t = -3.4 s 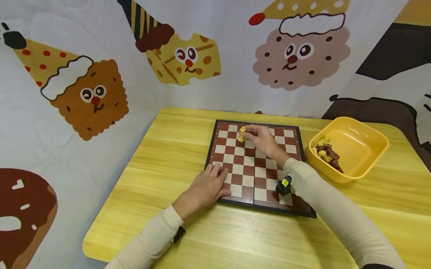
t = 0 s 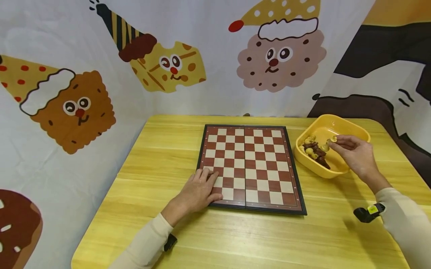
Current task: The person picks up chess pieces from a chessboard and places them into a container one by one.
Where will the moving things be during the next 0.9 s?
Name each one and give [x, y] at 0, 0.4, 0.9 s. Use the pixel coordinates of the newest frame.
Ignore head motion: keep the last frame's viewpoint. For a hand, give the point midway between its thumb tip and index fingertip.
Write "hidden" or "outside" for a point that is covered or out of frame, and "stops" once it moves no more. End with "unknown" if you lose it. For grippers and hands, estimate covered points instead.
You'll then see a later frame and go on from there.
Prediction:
yellow chess piece: [329, 144] [334, 150] [340, 157]
right hand: [334, 143] [340, 137] [362, 146]

